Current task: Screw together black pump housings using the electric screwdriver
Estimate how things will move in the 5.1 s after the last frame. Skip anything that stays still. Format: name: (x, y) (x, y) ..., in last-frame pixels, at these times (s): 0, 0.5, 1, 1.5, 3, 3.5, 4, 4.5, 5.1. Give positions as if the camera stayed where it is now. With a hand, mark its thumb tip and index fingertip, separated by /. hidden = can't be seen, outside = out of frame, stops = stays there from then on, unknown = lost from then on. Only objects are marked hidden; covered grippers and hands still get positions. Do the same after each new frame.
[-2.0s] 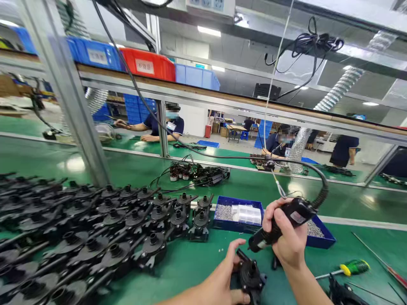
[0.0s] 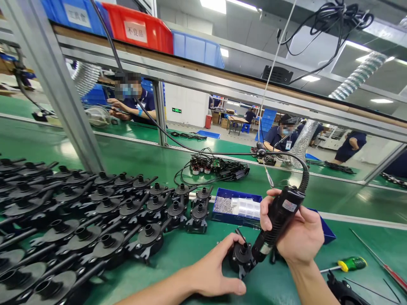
black electric screwdriver: (278, 222) (270, 227) (265, 225) (256, 226) (272, 218) (270, 218) (262, 218) (256, 216) (256, 219)
black pump housing: (242, 258) (236, 254) (235, 253) (239, 260) stops
left hand: (241, 295)/(244, 251) (238, 279)/(237, 249) (239, 279)/(237, 248) (244, 282)/(245, 251) (240, 284)/(239, 255) (242, 285)/(240, 257) (249, 272)/(241, 235) (250, 272)/(242, 240) (249, 274)/(242, 236)
right hand: (304, 207)/(273, 196) (262, 217)/(263, 211) (253, 214)/(257, 215) (239, 215)/(243, 215) (255, 209)/(259, 212) (253, 205)/(259, 209) (253, 206)/(256, 204) (240, 208)/(244, 211) (241, 206)/(244, 213)

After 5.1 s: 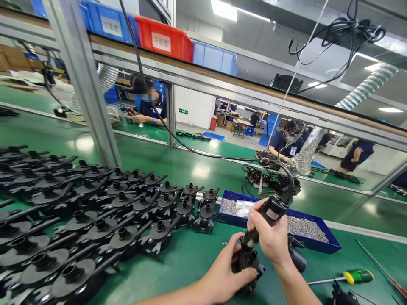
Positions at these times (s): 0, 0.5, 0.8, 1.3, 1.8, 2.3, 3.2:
black electric screwdriver: (265, 222) (273, 228) (272, 238) (268, 237) (298, 222) (264, 218) (252, 205)
black pump housing: (246, 264) (247, 267) (247, 266) (245, 268) (251, 272) (246, 265) (233, 244)
left hand: (255, 277)/(248, 239) (255, 277)/(249, 237) (256, 276)/(251, 237) (259, 280)/(252, 238) (253, 299)/(243, 237) (248, 275)/(232, 234) (227, 245)/(229, 233)
right hand: (251, 209)/(253, 216) (262, 213)/(265, 215) (261, 229)/(265, 224) (252, 226)/(254, 232) (289, 203)/(294, 204) (253, 204)/(256, 203) (250, 241)/(249, 246)

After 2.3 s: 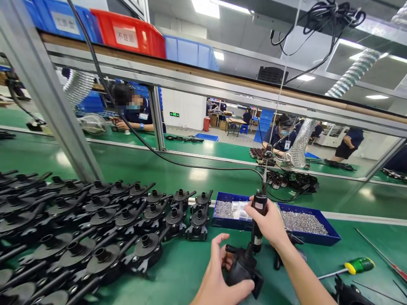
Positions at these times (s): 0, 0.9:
black electric screwdriver: (258, 219) (245, 206)
black pump housing: (244, 270) (228, 250)
left hand: (245, 281)/(227, 239) (222, 252)/(222, 239)
right hand: (245, 205)/(250, 203) (245, 245)/(245, 251)

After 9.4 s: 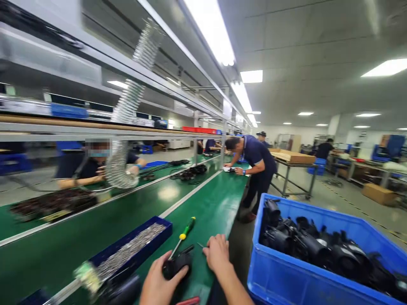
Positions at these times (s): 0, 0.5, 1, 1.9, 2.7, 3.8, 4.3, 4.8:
black pump housing: (177, 266) outside outside outside outside outside outside outside
thin metal hex key: (201, 246) outside outside outside (54, 259) outside outside outside
right hand: (205, 246)/(208, 246) outside outside outside (57, 269)/(66, 254) outside outside outside

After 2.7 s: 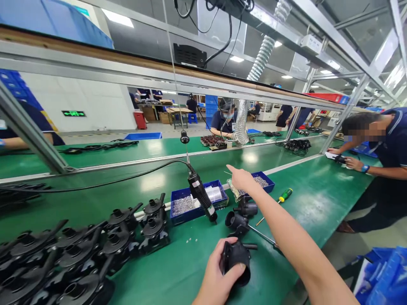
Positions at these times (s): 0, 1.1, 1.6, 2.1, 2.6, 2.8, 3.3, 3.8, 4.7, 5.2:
black pump housing: (237, 260) (236, 262) (239, 273) (241, 274) (242, 273) (240, 272) (241, 273) stops
thin metal hex key: (227, 172) (243, 253) (254, 267) (251, 265) (251, 264) (251, 263) (252, 267) (251, 264) (252, 268) (252, 267)
left hand: (242, 267)/(237, 244) (241, 268)/(237, 248) (241, 289)/(245, 262) (244, 287)/(245, 262) (246, 287)/(247, 262) (245, 286)/(246, 262) (245, 287)/(246, 262) (247, 288)/(247, 265) (247, 281)/(245, 263) (247, 283)/(245, 263)
right hand: (229, 178)/(230, 172) (255, 268)/(240, 258) (275, 270)/(261, 281) (276, 289)/(259, 275) (272, 284)/(266, 291) (265, 277)/(258, 285) (271, 288)/(255, 274) (272, 276)/(271, 290) (264, 297)/(254, 275) (266, 288)/(251, 273)

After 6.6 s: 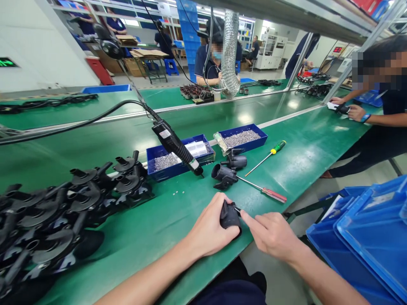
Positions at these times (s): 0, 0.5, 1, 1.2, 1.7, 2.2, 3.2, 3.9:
black pump housing: (230, 217) (230, 220) (230, 219) (230, 220) (232, 218) (235, 227) (244, 233) (238, 225)
thin metal hex key: (238, 210) (243, 213) (239, 212) (238, 214) (238, 211) (257, 229) (246, 221) (247, 217)
left hand: (232, 226)/(231, 209) (232, 231)/(233, 212) (232, 232)/(233, 212) (232, 231)/(233, 212) (234, 227)/(233, 212) (237, 235)/(237, 216) (245, 238)/(246, 215) (242, 228)/(238, 214)
right hand: (256, 223)/(242, 213) (264, 217)/(252, 220) (260, 218)/(258, 225) (256, 221)/(250, 224) (250, 228)/(240, 215) (264, 242)/(259, 225) (264, 254)/(249, 229) (262, 230)/(248, 227)

